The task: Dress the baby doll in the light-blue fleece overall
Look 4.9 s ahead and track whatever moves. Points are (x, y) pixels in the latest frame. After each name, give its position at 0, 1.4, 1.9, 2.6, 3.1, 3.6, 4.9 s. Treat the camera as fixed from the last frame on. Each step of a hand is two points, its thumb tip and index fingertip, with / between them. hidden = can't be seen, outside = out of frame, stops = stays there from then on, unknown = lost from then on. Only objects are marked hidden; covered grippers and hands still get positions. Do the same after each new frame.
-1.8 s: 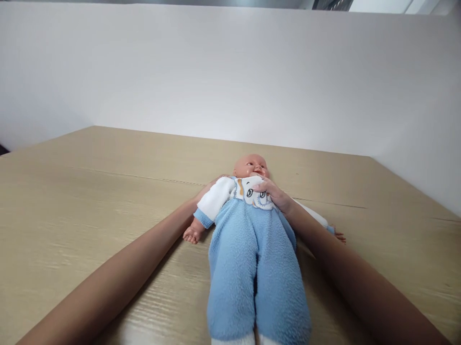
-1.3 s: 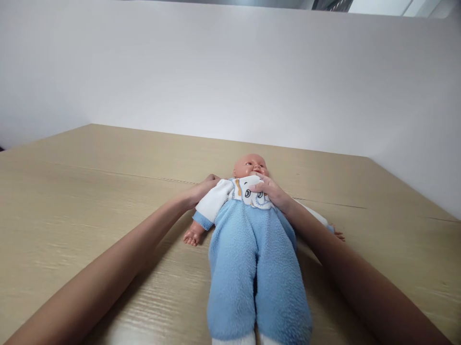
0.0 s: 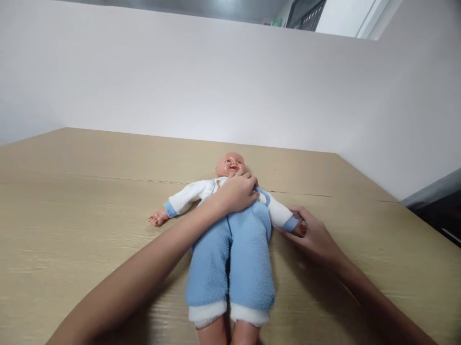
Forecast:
left hand: (258, 192)/(255, 190) (254, 186)/(249, 187) (246, 180)/(246, 176) (250, 183)/(247, 182) (217, 187)/(218, 183) (198, 203)/(198, 213) (210, 191)/(217, 190)

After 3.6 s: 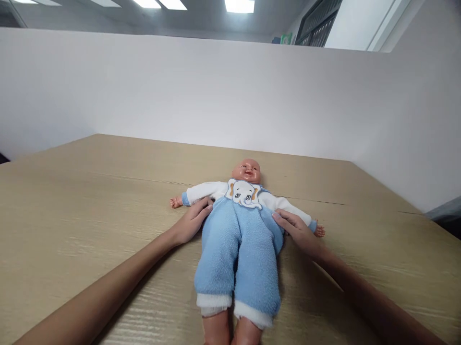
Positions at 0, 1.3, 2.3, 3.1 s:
baby doll in light-blue fleece overall: (241, 230) (244, 229) (239, 227) (223, 219)
left hand: (213, 204)/(213, 213) (225, 193)/(231, 192) (274, 191)/(270, 183) (218, 157)/(228, 162)
right hand: (272, 213)/(277, 226) (293, 226)/(301, 206) (277, 235)/(270, 219) (245, 190)/(236, 191)

